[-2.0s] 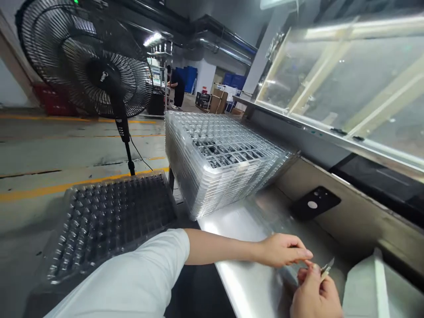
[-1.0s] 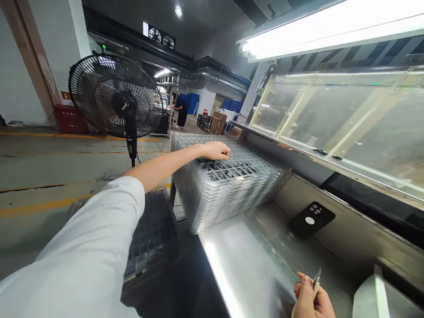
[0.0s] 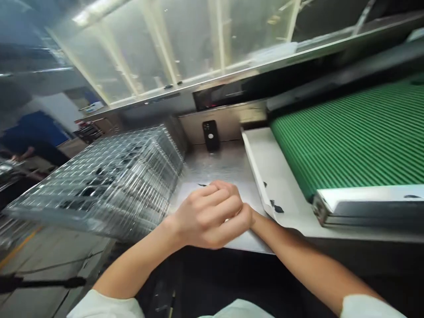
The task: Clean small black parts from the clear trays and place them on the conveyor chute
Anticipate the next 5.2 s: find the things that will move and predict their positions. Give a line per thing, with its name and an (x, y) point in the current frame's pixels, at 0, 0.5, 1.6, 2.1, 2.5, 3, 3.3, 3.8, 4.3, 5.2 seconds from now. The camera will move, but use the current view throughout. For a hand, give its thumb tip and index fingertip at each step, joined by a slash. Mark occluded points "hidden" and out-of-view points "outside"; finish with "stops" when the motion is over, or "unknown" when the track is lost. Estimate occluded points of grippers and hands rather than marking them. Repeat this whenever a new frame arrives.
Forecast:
small black plastic part: (272, 203) (272, 203) hidden hidden hidden (279, 187) (280, 173) (271, 155) (281, 161) (283, 163)
left hand: (243, 217)/(242, 212) (277, 191)/(276, 181) unknown
right hand: (215, 186)/(213, 194) (211, 194)/(215, 197) unknown

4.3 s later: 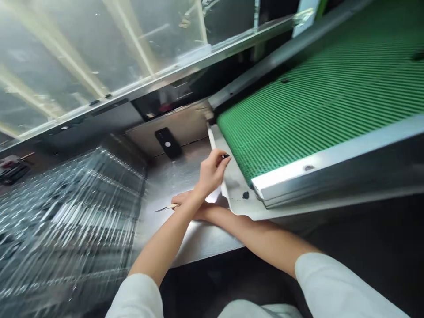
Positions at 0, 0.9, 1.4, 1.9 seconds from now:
small black plastic part: (225, 156) (227, 158) (228, 157) (170, 193)
left hand: (229, 157)/(226, 157) (232, 158)/(227, 160) (232, 158)/(228, 161) (174, 192)/(170, 189)
right hand: (176, 210)/(180, 209) (177, 209)/(180, 209) (179, 209)/(181, 210) (177, 193)/(181, 197)

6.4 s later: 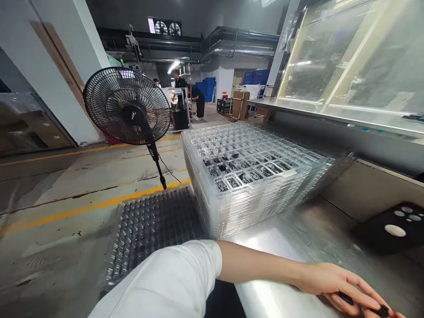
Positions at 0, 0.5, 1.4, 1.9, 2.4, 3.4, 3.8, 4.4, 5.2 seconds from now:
small trimming knife with pale handle: hidden hidden (376, 308) (376, 308) (377, 307) (376, 307) (371, 303) (375, 304) outside
small black plastic part: (383, 311) (380, 298) (377, 290) (382, 295) (382, 293) (380, 296) (383, 295) (379, 293) (393, 312)
left hand: (386, 314)/(382, 313) (383, 300)/(394, 307) (386, 294)/(377, 285) (393, 303)/(379, 289) (391, 300)/(378, 288) (390, 301)/(380, 290) (388, 300)/(380, 289) (386, 298)/(380, 289) outside/(383, 310)

